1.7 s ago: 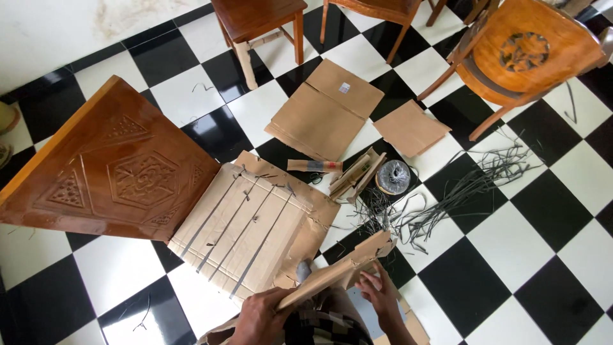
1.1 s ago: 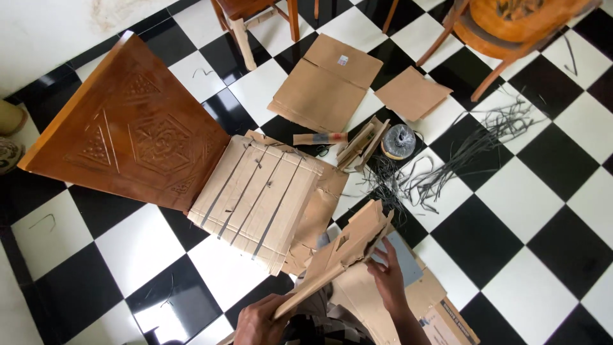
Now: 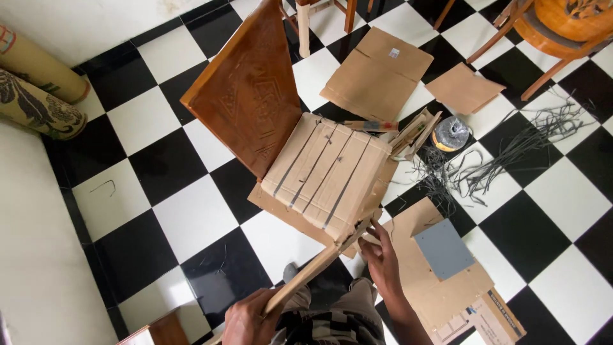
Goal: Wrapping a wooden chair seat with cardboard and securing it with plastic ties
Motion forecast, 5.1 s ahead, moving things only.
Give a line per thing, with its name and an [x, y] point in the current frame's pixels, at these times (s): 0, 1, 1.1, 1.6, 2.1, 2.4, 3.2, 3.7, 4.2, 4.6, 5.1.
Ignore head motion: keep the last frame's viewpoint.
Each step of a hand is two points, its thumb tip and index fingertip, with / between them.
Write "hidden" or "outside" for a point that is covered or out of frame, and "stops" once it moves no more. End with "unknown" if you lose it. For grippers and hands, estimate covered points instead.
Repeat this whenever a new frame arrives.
folded cardboard sleeve: [308, 273] [222, 227] [216, 217] [157, 195] [100, 149] [86, 124] [174, 96] [198, 69] [203, 34] [209, 37] [208, 35]
left hand: [280, 310]/[284, 296] [190, 262]/[191, 253] [184, 252]/[183, 245] [134, 229]/[139, 219] [59, 172]/[60, 161] [35, 132]/[33, 120] [146, 104]/[147, 100] [176, 76]/[168, 77] [212, 37]/[200, 38] [161, 67]/[185, 66] [147, 90]/[172, 74]
right hand: [362, 248]/[371, 223] [260, 203]/[271, 178] [251, 197]/[255, 175] [191, 159]/[189, 148] [146, 130]/[136, 119] [136, 106]/[136, 106] [218, 60]/[225, 58] [154, 94]/[186, 76] [136, 58]/[177, 49] [159, 81]/[194, 77] [167, 102]/[195, 75]

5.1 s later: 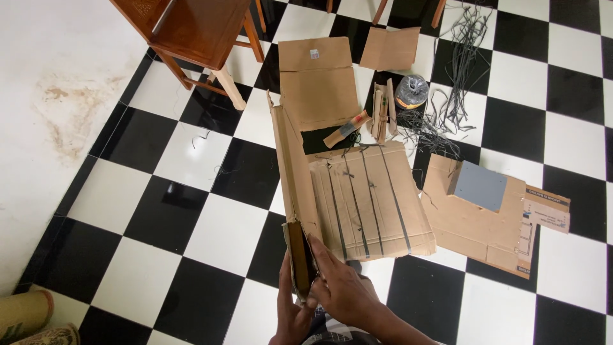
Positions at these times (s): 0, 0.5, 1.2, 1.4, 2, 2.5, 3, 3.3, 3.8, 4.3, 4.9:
folded cardboard sleeve: [297, 187] [298, 184] [297, 185] [297, 187] [294, 188] [294, 172] [291, 177] [291, 177] [293, 176] [293, 165] [299, 135]
left hand: [313, 295]/[292, 252] [313, 292]/[291, 252] [317, 297]/[289, 248] [321, 287]/[296, 242] [321, 330]/[306, 305] [318, 278]/[309, 264] [324, 260]/[312, 245] [324, 260]/[311, 244] [325, 259]/[310, 240] [329, 249]/[312, 227] [338, 226]/[319, 199]
right hand: [319, 283]/[315, 233] [312, 288]/[314, 247] [308, 289]/[315, 242] [311, 287]/[303, 258] [316, 292]/[298, 262] [313, 264]/[294, 237] [315, 272]/[296, 241] [312, 275]/[297, 240] [312, 274]/[296, 244] [319, 260]/[302, 231] [317, 235]/[309, 205]

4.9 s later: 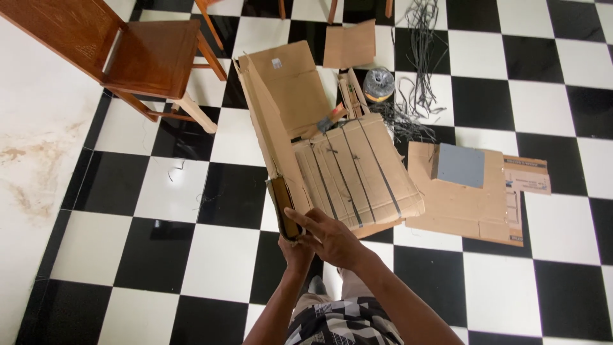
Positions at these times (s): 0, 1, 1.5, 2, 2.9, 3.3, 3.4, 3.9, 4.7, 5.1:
folded cardboard sleeve: [275, 144] [283, 147] [268, 165] [268, 165] [268, 165] [268, 165] [268, 165] [268, 165] hidden hidden
left hand: [323, 226]/[299, 203] [316, 243]/[294, 219] [324, 278]/[300, 256] [326, 304]/[316, 296] [383, 265]/[376, 264] [424, 219]/[416, 221] [439, 195]/[430, 193] [417, 197]/[408, 199] [417, 156]/[414, 150] [403, 110]/[398, 114]
right hand: [301, 238]/[287, 209] [319, 246]/[319, 212] [379, 299]/[377, 286] [447, 328]/[442, 326] [456, 311]/[455, 311] [530, 281]/[520, 274] [528, 267]/[524, 266] [519, 219]/[512, 225] [502, 174]/[496, 180] [475, 166]/[471, 172]

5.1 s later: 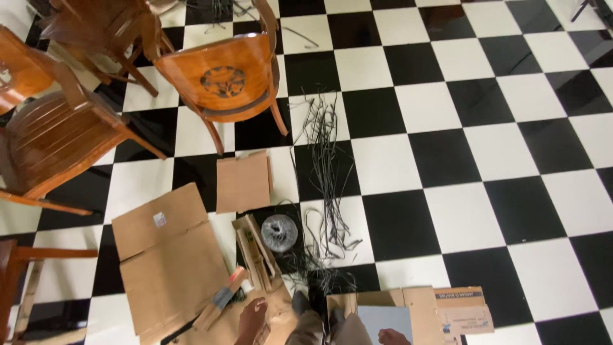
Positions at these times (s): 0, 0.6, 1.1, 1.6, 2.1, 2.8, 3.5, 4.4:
left hand: [265, 305]/[265, 302] [314, 275]/[313, 269] [316, 231]/[314, 228] [321, 219]/[320, 214] [321, 220]/[320, 213] [324, 210]/[323, 206] [326, 198]/[330, 202] [321, 189]/[324, 191]
right hand: [380, 333]/[380, 333] [346, 266]/[347, 265] [340, 213]/[343, 213] [333, 200]/[341, 200] [337, 197]/[337, 199] [343, 178]/[339, 182] [323, 220]/[324, 219] [329, 206]/[328, 213]

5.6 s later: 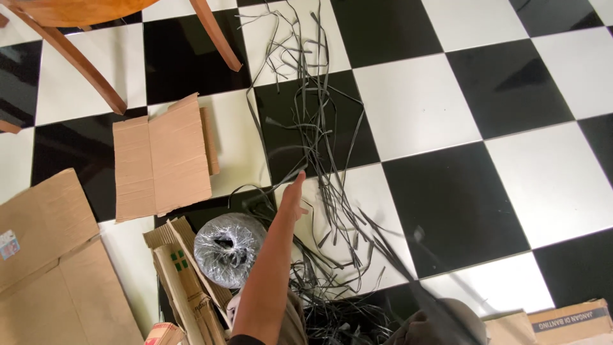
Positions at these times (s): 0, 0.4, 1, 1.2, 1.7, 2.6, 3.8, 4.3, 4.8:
left hand: [304, 170]/[297, 181] [316, 224]/[308, 229] unknown

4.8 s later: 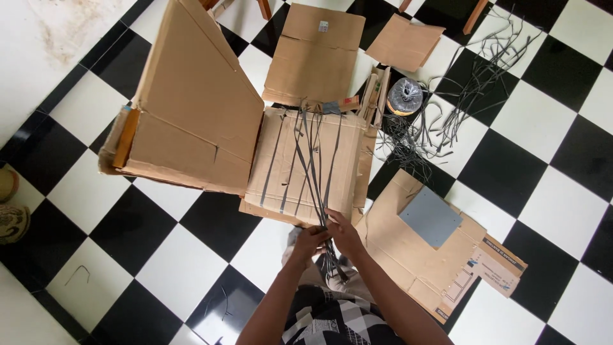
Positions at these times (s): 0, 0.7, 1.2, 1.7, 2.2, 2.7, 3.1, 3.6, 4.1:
bunch of black plastic ties: [314, 182] [286, 180] [281, 170] stops
single black plastic tie: hidden [318, 184] [271, 206] [308, 256] [258, 188] [134, 50] [181, 33] [198, 88] [189, 102]
left hand: [329, 232]/[326, 229] [286, 235]/[286, 234] [279, 243]/[268, 219] [258, 272]/[259, 285] [163, 247]/[172, 250] [47, 108]/[68, 108] [146, 66]/[158, 67] [145, 136]/[160, 133] [142, 165]/[154, 159]
right hand: [328, 222]/[324, 210] [321, 230]/[323, 227] [270, 255]/[268, 248] [360, 250]/[364, 244] [339, 227]/[341, 222] [219, 150]/[213, 139] [206, 110]/[203, 101] [205, 158]/[203, 155] [184, 194]/[181, 190]

